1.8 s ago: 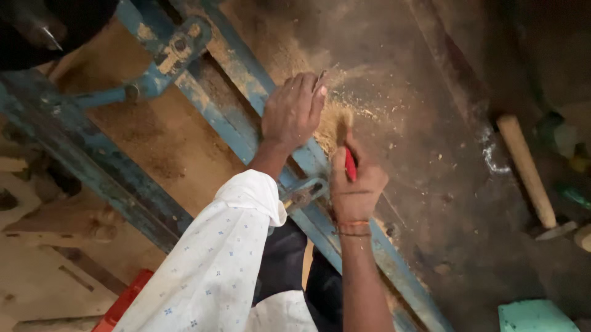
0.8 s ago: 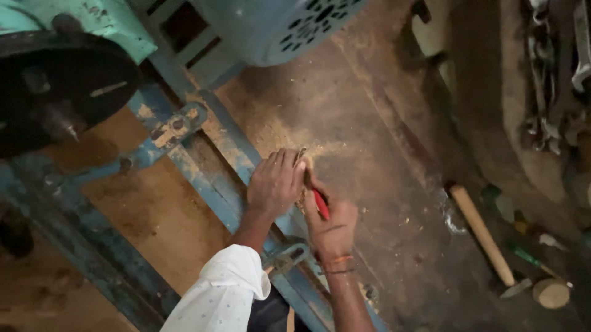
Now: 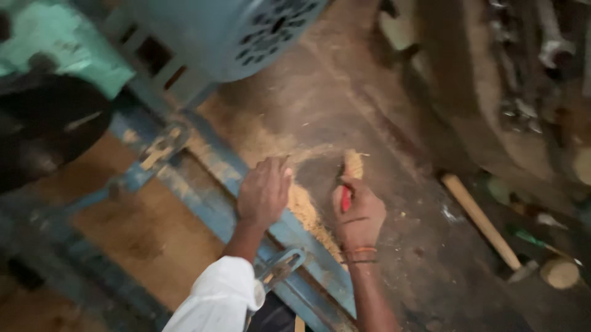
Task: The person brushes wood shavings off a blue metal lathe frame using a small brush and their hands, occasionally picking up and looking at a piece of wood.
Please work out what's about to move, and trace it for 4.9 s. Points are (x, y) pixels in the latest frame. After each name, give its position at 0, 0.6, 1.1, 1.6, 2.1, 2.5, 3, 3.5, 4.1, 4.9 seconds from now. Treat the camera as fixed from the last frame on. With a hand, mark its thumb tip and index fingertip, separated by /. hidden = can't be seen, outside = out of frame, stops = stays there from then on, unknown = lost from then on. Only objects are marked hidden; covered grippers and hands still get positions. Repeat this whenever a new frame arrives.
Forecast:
red-handled paintbrush: (350, 182) (360, 179) (361, 180) (368, 162) (348, 91) (281, 103) (199, 117) (229, 133) (230, 134) (238, 158)
worn folded sandpaper piece: (284, 162) (291, 157) (293, 159) (296, 156) (291, 162) (282, 154) (278, 160) (279, 157) (284, 162) hidden
left hand: (287, 171)/(279, 166) (295, 165)/(288, 160) (300, 166)/(291, 160) (296, 167)/(291, 156) (288, 167)/(283, 163) (281, 167)/(274, 161) (275, 165)/(271, 167) (279, 169)/(272, 168) (280, 172)/(272, 174) (285, 184)/(276, 178)
right hand: (341, 186)/(346, 179) (349, 185)/(354, 177) (350, 186)/(356, 177) (360, 174)/(365, 162) (336, 100)/(332, 92) (234, 88)/(223, 78) (203, 122)/(189, 118) (227, 136)/(215, 130) (221, 146)/(204, 142) (233, 168)/(225, 162)

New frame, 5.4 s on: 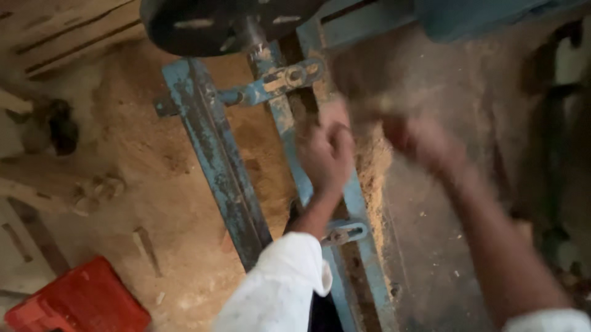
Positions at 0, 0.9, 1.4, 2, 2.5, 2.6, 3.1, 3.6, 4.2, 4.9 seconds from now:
red-handled paintbrush: (392, 124) (405, 159) (435, 187) (462, 169) (465, 197) (419, 209) (386, 223) (434, 264) (396, 285) (393, 235)
worn folded sandpaper piece: hidden (356, 65) (360, 69) (362, 58) (357, 53) (354, 57) (356, 56) (343, 54) (348, 60) (348, 45)
left hand: (344, 126)/(343, 127) (358, 80)/(345, 59) (361, 78)/(349, 57) (367, 75)/(349, 53) (358, 79)/(343, 54) (363, 75)/(346, 48) (366, 66)/(348, 49) (351, 70)/(330, 48) (364, 67)/(341, 51) (358, 58)/(345, 38)
right hand: (389, 134)/(399, 141) (427, 174)/(399, 154) (430, 198)/(416, 177) (472, 196)/(466, 167) (470, 209)/(475, 193) (433, 224)/(435, 203) (413, 231)/(422, 213) (456, 282)/(459, 273) (418, 278)/(420, 282) (420, 244)/(417, 242)

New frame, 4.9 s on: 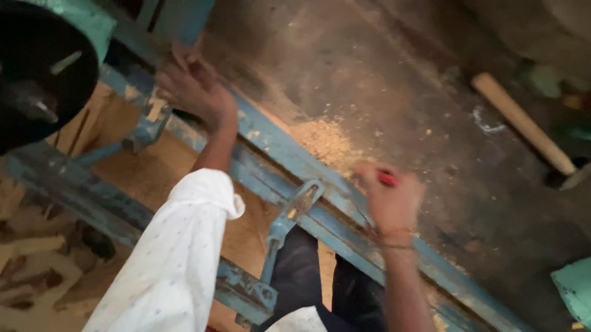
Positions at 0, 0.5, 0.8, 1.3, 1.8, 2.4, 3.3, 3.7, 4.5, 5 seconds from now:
red-handled paintbrush: (371, 173) (493, 151) stops
flat reddish sandpaper piece: hidden (384, 152) (397, 165) (362, 106) (332, 121) (325, 123) (378, 105) (364, 123) (376, 122) (372, 121)
worn folded sandpaper piece: (181, 57) (303, 122) (374, 159) (278, 60) (278, 71) (276, 67) (278, 71) stops
left hand: (197, 60)/(176, 53) (390, 151)/(386, 144) (371, 143)/(373, 167) (278, 74)/(266, 75) (279, 74)/(273, 81) (273, 74)/(270, 76) (275, 80)/(268, 78) (276, 79)/(272, 84) stops
right hand: (367, 171)/(368, 171) (413, 190)/(409, 179) (400, 169)/(400, 167) (374, 102)/(379, 94) (343, 119)/(345, 113) (334, 120)/(334, 113) (381, 113)/(381, 119) (362, 122)/(360, 113) (376, 124)/(371, 119) (383, 120)/(385, 109)

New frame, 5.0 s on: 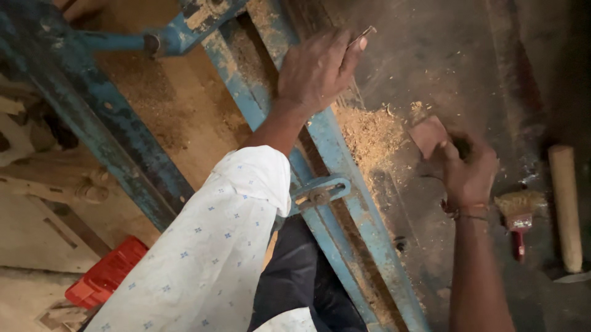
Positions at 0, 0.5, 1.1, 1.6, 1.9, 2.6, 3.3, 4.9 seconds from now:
flat reddish sandpaper piece: (429, 137) (397, 131) (357, 125) (356, 130) (360, 125) (331, 46) (337, 82) hidden
worn folded sandpaper piece: (365, 34) (360, 33) (352, 34) (353, 36) (357, 32) (376, 18) hidden hidden
left hand: (359, 44)/(346, 41) (352, 43)/(342, 32) (348, 43)/(337, 26) (347, 45)/(337, 31) (352, 38)/(338, 37) (367, 28)/(357, 32) (356, 71)/(347, 75) unknown
right hand: (444, 143)/(451, 132) (411, 137)/(417, 131) (367, 134)/(367, 126) (369, 138)/(367, 130) (373, 135)/(371, 128) (365, 55)/(360, 37) (371, 102)/(366, 97) unknown

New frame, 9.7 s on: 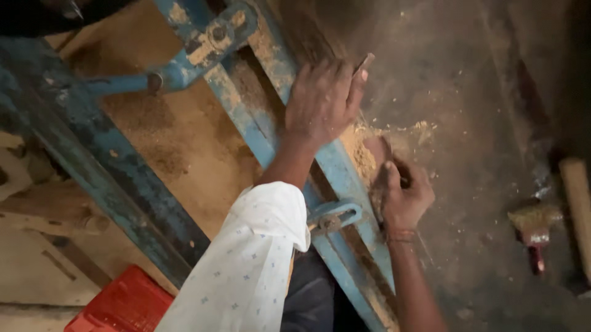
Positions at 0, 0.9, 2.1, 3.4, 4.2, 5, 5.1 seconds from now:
flat reddish sandpaper piece: (379, 155) (356, 143) (430, 106) (385, 132) (460, 153) (496, 174) (496, 174)
worn folded sandpaper piece: (365, 63) (360, 68) (358, 69) (349, 61) (403, 152) (408, 208) (406, 204)
left hand: (359, 78)/(348, 74) (357, 77)/(345, 75) (356, 82)/(348, 72) (343, 74)/(337, 58) (411, 158)/(392, 168) (419, 204)/(401, 213) (415, 196)/(396, 208)
right hand: (390, 165)/(398, 158) (368, 145)/(370, 134) (448, 109)/(452, 96) (400, 135)/(406, 121) (438, 157)/(437, 142) (445, 253)/(463, 218) (420, 266)/(436, 235)

